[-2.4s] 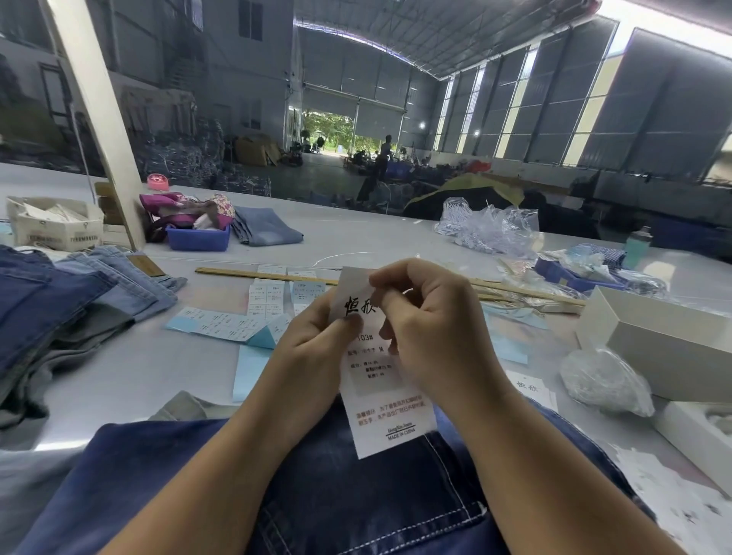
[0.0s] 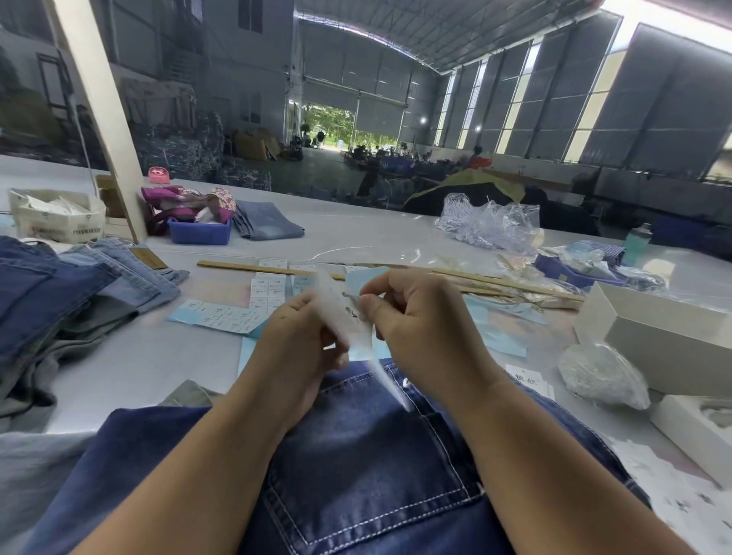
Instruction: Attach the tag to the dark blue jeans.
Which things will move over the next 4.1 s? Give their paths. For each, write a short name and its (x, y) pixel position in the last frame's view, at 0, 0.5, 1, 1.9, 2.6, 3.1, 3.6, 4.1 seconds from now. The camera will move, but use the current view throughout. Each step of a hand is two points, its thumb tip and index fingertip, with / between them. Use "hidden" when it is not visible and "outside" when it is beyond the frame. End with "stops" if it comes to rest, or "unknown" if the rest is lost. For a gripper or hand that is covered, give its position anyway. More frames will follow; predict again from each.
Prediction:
white paper hang tag: (357, 332) (605, 342) outside outside outside outside outside outside
white tag string: hidden (467, 386) (570, 347) outside outside outside (707, 525) hidden
blue jeans with white stitching: (355, 475) (403, 554) outside outside outside outside outside outside
left hand: (335, 303)/(352, 308) (440, 311)/(457, 347) (541, 338)/(579, 368) outside outside (705, 439)/outside (693, 453)/(679, 467) (625, 465)/(644, 481)

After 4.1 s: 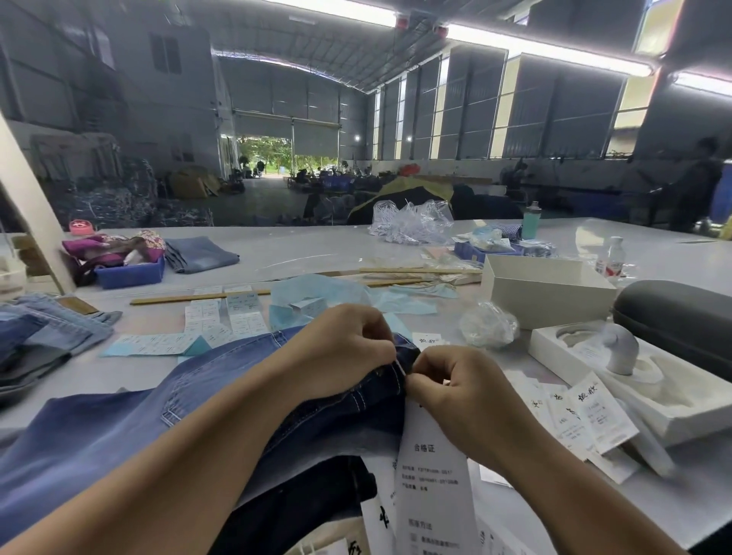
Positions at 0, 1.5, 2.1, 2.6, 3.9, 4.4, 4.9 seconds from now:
white paper hang tag: (435, 486) (440, 454) (395, 437) (389, 455) (386, 460) stops
white tag string: hidden (426, 358) (409, 335) hidden hidden hidden (395, 354)
left hand: (391, 348)/(398, 354) (386, 318)/(384, 325) (402, 295)/(400, 306) (398, 307)/(402, 323) (405, 339)/(422, 350) (395, 333)/(413, 343) (386, 322)/(404, 329)
right hand: (408, 374)/(414, 400) (448, 340)/(446, 347) (425, 375)/(396, 332) (388, 363)/(374, 347) (402, 366)/(398, 317) (386, 369)/(387, 342) (378, 342)/(384, 376)

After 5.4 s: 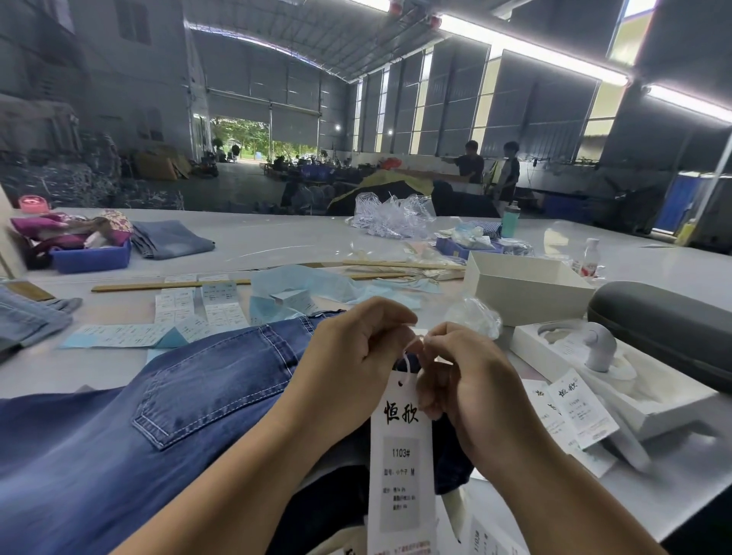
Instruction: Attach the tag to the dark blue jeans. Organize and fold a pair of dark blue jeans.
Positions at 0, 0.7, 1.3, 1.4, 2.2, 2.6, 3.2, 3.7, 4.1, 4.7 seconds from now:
white paper hang tag: (401, 469) (404, 468) (408, 475) (408, 476) (411, 482) (420, 480) (418, 497) (368, 437) stops
white tag string: (409, 355) (418, 361) (422, 364) (422, 365) (426, 378) (433, 385) (385, 377) (364, 376) (346, 374) (346, 374)
blue jeans with white stitching: (194, 423) (194, 423) (194, 423) (194, 423) (194, 423) (194, 423) (194, 423) (196, 439) (184, 435) (160, 461)
left hand: (408, 329)/(419, 322) (411, 341)/(428, 349) (412, 350)/(429, 360) (409, 352)/(428, 361) (422, 364)/(435, 366) (429, 381)/(424, 369) (342, 325)/(320, 316) (320, 343)/(302, 325) (313, 339)/(305, 325) (187, 366)/(174, 395)
right hand: (428, 346)/(421, 364) (432, 350)/(424, 368) (429, 355)/(432, 382) (430, 355)/(435, 384) (431, 370)/(437, 391) (434, 387)/(444, 400) (399, 377)/(413, 390) (337, 332)/(359, 346) (279, 301)/(306, 282) (268, 350)/(298, 336)

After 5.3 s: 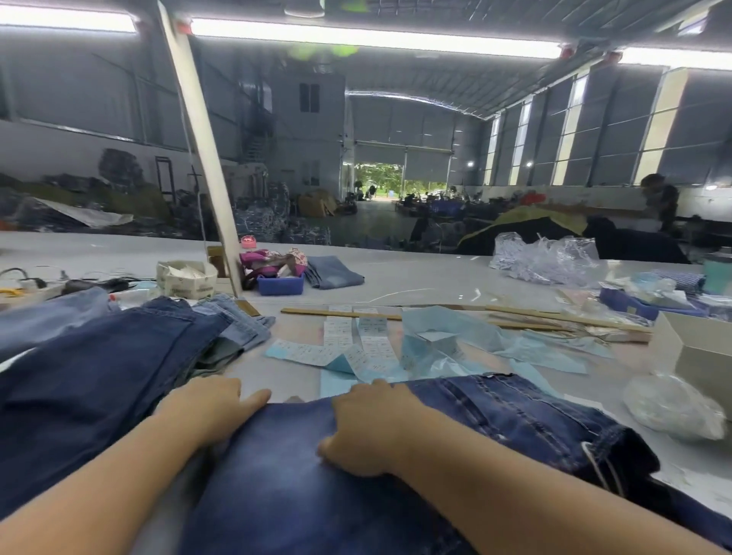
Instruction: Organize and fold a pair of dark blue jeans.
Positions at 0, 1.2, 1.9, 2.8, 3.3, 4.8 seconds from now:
dark navy jeans: (86, 383) (42, 380) (25, 385) (46, 381) (55, 369) (70, 359)
left hand: (266, 389)/(238, 400) (124, 401)/(124, 391) (147, 406)/(129, 384) (121, 395)/(112, 363) (117, 393)/(114, 368) (148, 351)/(96, 362)
right hand: (328, 438)/(338, 408) (142, 398)/(153, 384) (149, 353)/(163, 325) (131, 372)/(173, 344) (153, 342)/(193, 348) (151, 332)/(184, 316)

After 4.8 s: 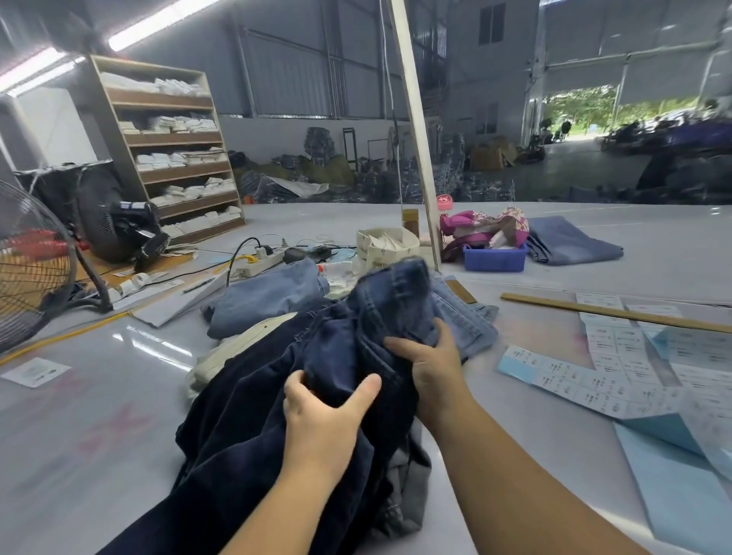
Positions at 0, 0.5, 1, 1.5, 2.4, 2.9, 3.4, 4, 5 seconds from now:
left hand: (379, 378)/(317, 373) (347, 360)/(299, 314) (332, 353)/(325, 347) (295, 361)/(288, 363) unknown
right hand: (378, 343)/(410, 315) (330, 364)/(331, 328) (310, 339)/(288, 339) (302, 393)/(318, 353) unknown

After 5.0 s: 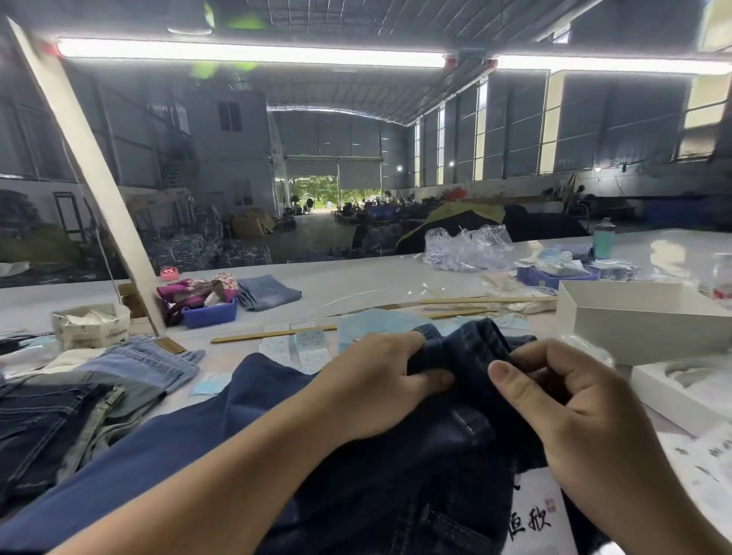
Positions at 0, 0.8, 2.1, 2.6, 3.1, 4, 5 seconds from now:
dark navy jeans: (360, 458) (377, 470) (377, 475) (361, 450) (359, 440) (405, 458) (369, 457)
left hand: (456, 369)/(434, 375) (481, 376)/(438, 359) (480, 339)/(424, 357) unknown
right hand: (497, 368)/(496, 381) (499, 404)/(497, 382) (454, 399)/(395, 331) (432, 429)/(412, 376) (474, 420)/(441, 386) (518, 361)/(483, 358) (422, 383)/(423, 378)

